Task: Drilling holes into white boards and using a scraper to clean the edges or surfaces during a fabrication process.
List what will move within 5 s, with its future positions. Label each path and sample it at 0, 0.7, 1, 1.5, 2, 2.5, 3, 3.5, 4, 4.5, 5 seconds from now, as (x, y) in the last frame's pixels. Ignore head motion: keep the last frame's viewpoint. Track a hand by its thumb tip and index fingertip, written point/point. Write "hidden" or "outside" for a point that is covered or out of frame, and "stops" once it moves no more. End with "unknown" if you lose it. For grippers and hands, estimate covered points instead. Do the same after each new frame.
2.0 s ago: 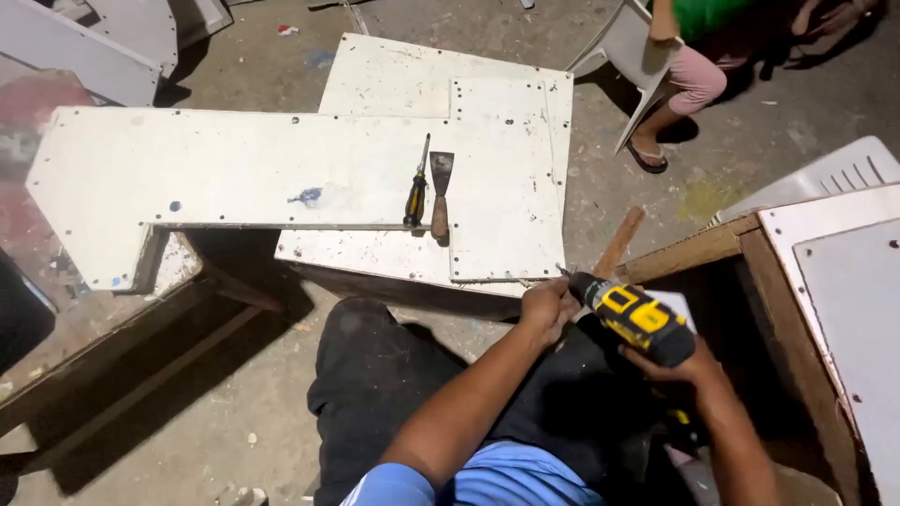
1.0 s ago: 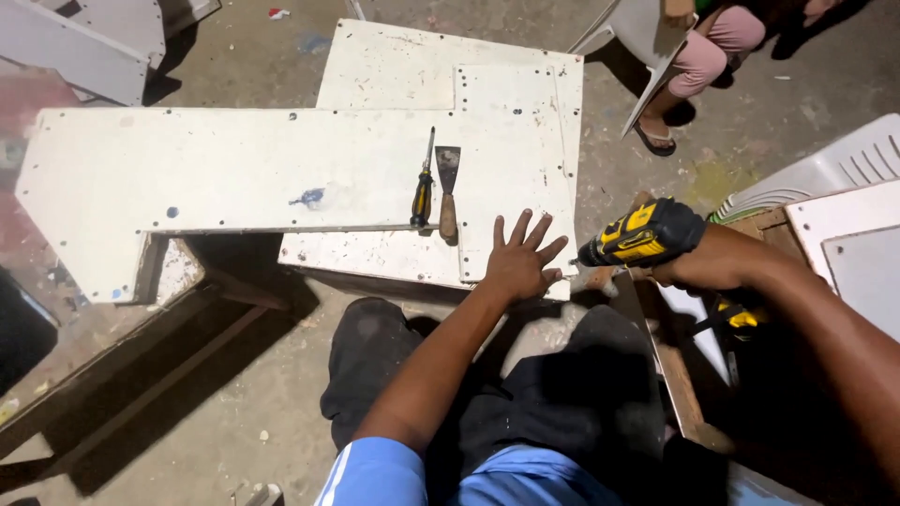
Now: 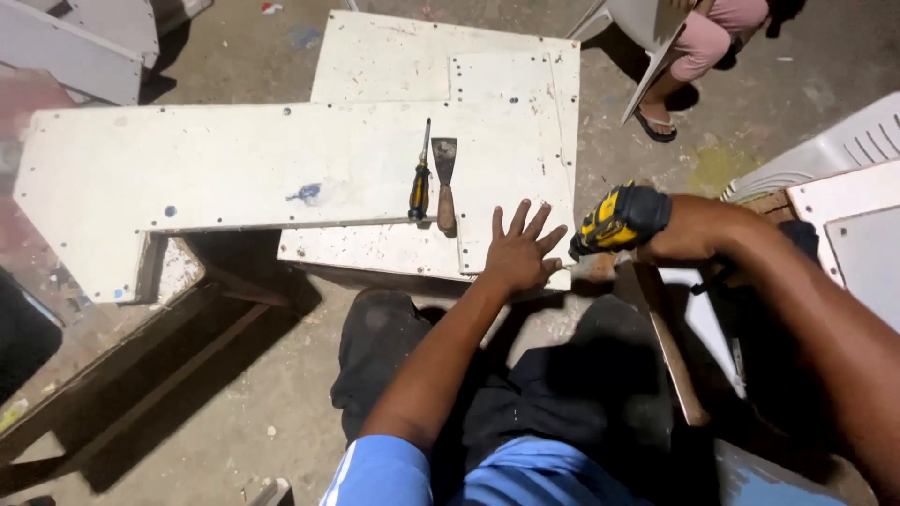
yellow and black cordless drill: (627, 222) (720, 226) (710, 286) (698, 288) (680, 278) (677, 253) (645, 238) (647, 221) (642, 221) (637, 212) (650, 204)
left hand: (562, 262)/(563, 227) (555, 258)/(562, 236) (548, 266)/(565, 252) (560, 280)/(562, 213) (567, 270)/(563, 217) stops
right hand: (648, 253)/(601, 238) (702, 264)/(695, 222) (678, 306)/(677, 305) (656, 305)/(667, 315) (651, 306)/(657, 311) (657, 289)/(668, 302) (672, 271)/(657, 257) (659, 257)/(616, 233) (652, 261)/(625, 234) (651, 253)/(632, 235) (671, 246)/(673, 245)

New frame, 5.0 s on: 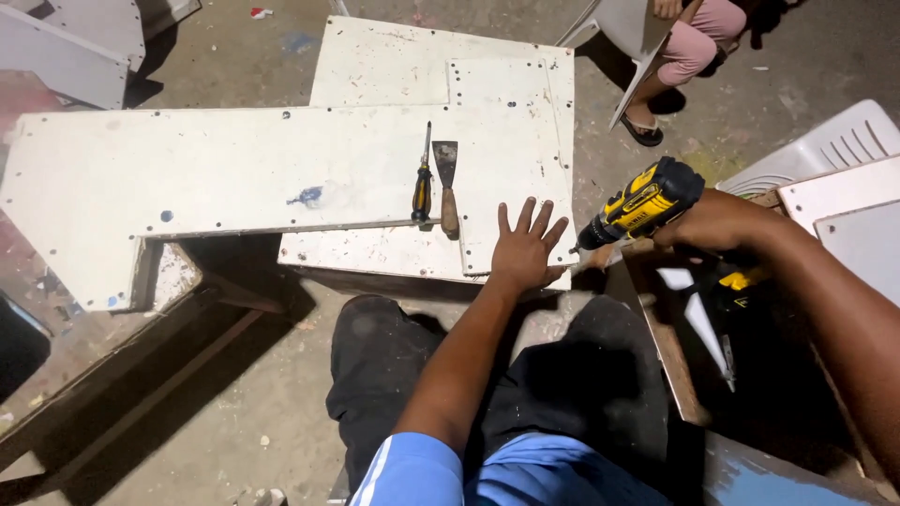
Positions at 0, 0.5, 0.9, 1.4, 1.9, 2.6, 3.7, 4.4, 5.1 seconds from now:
yellow and black cordless drill: (650, 205) (649, 228) (654, 222) (691, 225) (766, 273) (587, 165) (505, 136) stops
metal scraper with wooden handle: (447, 188) (447, 188) (447, 188) (447, 188) (447, 188) (447, 188) (469, 221) (610, 276) (588, 253)
left hand: (565, 271)/(565, 219) (565, 269)/(564, 218) (566, 270)/(566, 218) (579, 267)/(574, 220) (567, 249)/(568, 252) (544, 269)/(546, 273) (409, 279)/(420, 271) (551, 246)/(539, 227) (563, 264)/(546, 218)
right hand: (670, 246)/(672, 244) (656, 269)/(648, 254) (656, 265)/(628, 233) (696, 267)/(679, 242) (722, 301)/(733, 295) (595, 200)/(602, 145) (483, 232)/(489, 215) (612, 275)/(603, 271) (604, 258)/(600, 251)

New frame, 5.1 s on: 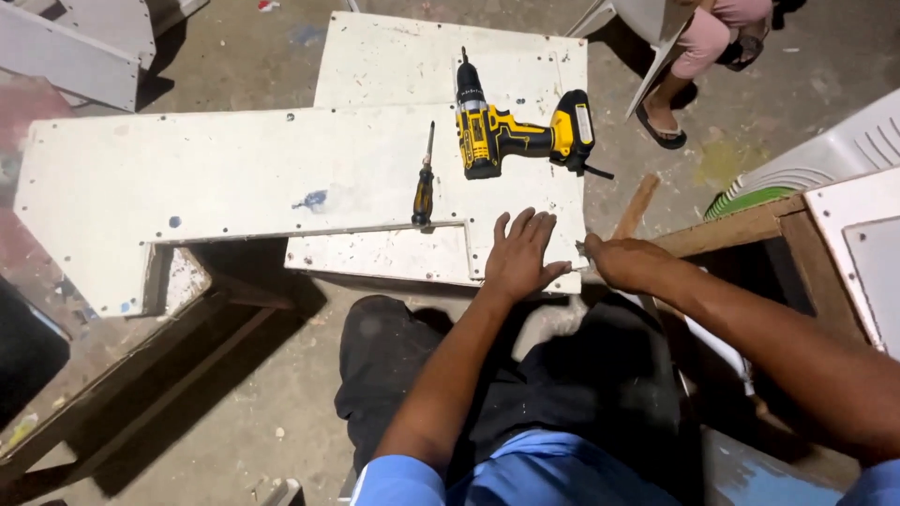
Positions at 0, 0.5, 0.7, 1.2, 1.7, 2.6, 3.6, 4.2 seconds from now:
metal scraper with wooden handle: (596, 253) (594, 266) (600, 273) (598, 266) (658, 288) (610, 261) (597, 260) (599, 260)
left hand: (570, 266)/(553, 217) (572, 264)/(558, 220) (572, 263)/(557, 219) (571, 262)/(557, 218) (568, 263)/(554, 219) (568, 263)/(556, 221) (555, 265)/(558, 220) (549, 252)/(553, 219)
right hand: (613, 259)/(609, 251) (590, 241)/(596, 258) (581, 258)/(600, 262) (589, 259)/(601, 263) (627, 277)/(627, 270) (619, 275)/(604, 257) (600, 269)/(590, 258) (603, 271)/(604, 260)

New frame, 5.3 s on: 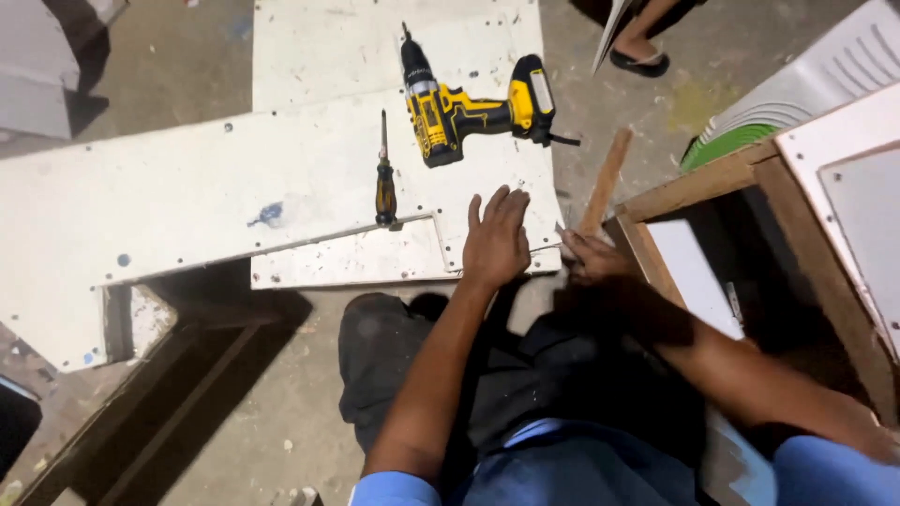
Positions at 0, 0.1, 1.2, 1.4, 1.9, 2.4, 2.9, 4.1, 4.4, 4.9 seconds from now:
yellow and black cordless drill: (468, 115) (468, 115) (468, 115) (468, 115) (468, 115) (468, 115) (468, 115) (463, 119) (563, 150) (653, 332)
metal scraper with wooden handle: (574, 250) (584, 265) (578, 245) (575, 228) (586, 245) (589, 260) (600, 319) (480, 206) stops
left hand: (522, 229)/(526, 197) (519, 231)/(517, 199) (539, 249)/(518, 200) (539, 249)/(518, 200) (541, 248)/(522, 200) (532, 243)/(518, 197) (529, 208)/(505, 183) (398, 345)/(400, 340) (445, 292)/(444, 284) (561, 248)/(564, 246)
right hand: (569, 233)/(566, 236) (577, 230)/(571, 239) (559, 250)/(568, 254) (579, 240)/(580, 231) (567, 243)/(569, 251) (566, 236)/(576, 233) (595, 287)/(592, 292) (475, 131)/(450, 86) (564, 185)/(576, 131) (650, 374)/(669, 343)

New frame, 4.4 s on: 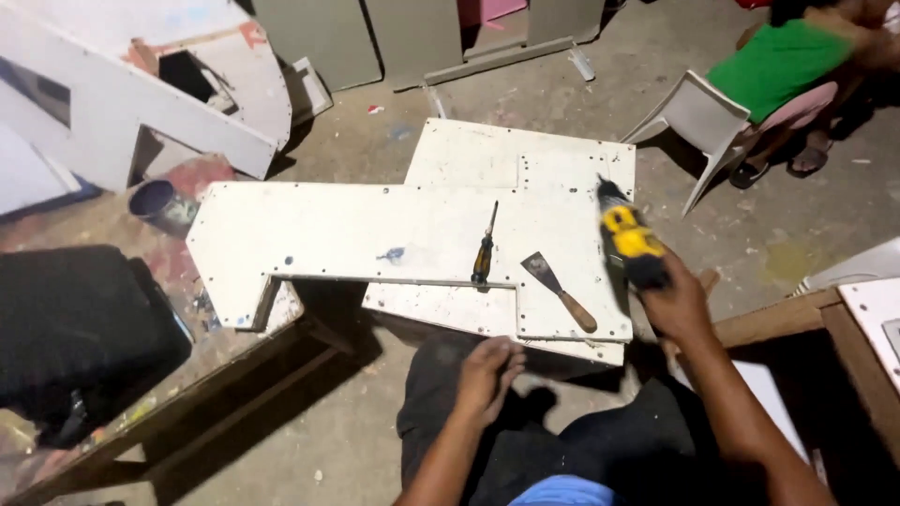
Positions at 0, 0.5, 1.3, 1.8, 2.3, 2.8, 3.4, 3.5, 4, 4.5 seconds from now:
yellow and black cordless drill: (636, 250) (708, 456) (682, 432) (700, 430) (704, 406) (717, 322) (705, 312) (705, 307) (683, 301) (708, 310)
left hand: (509, 349)/(509, 342) (623, 346)/(626, 345) (638, 347)/(649, 344) (639, 337)/(646, 335) (628, 338)/(638, 335) (590, 352)/(599, 302) (592, 347)/(599, 304) stops
right hand: (633, 281)/(650, 241) outside/(727, 479) (660, 465)/(681, 446) (678, 460)/(696, 429) (676, 425)/(692, 386) (722, 361)/(705, 349) (721, 349)/(691, 324) (724, 349)/(700, 332) (712, 340)/(709, 341) (729, 353)/(694, 323)

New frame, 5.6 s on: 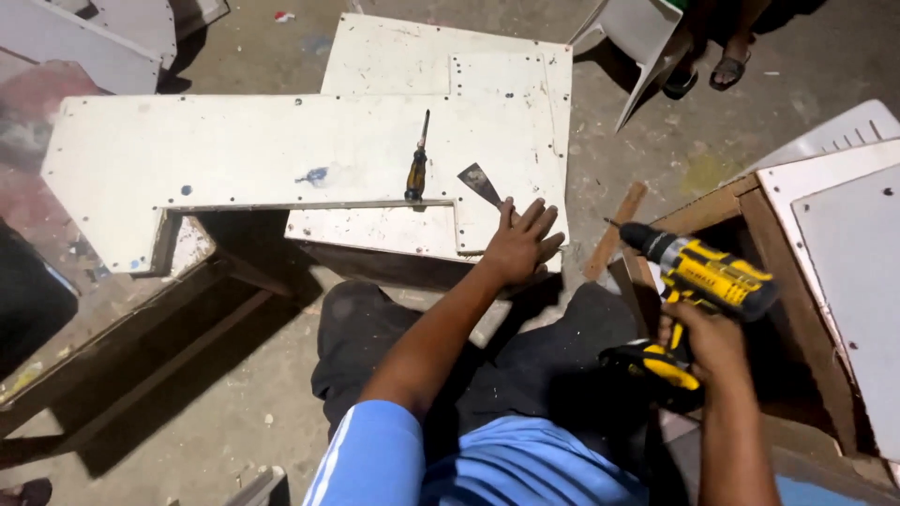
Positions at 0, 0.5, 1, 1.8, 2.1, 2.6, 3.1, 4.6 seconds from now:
yellow and black cordless drill: (700, 288) (668, 312) (677, 311) (644, 273) (649, 262) (619, 216) (631, 207) (696, 256)
left hand: (548, 269)/(561, 235) (545, 262)/(559, 239) (500, 273)/(501, 233) (526, 282)/(539, 254) (526, 282)/(530, 262) (532, 278)/(532, 268) (537, 268)/(532, 279) (537, 270)/(552, 239)
right hand: (664, 306)/(669, 318) (626, 332)/(633, 339) (644, 329)/(643, 336) (621, 300)/(623, 286) (630, 294)/(628, 288) (631, 247)/(592, 220) (624, 243)/(596, 229) (669, 280)/(673, 283)

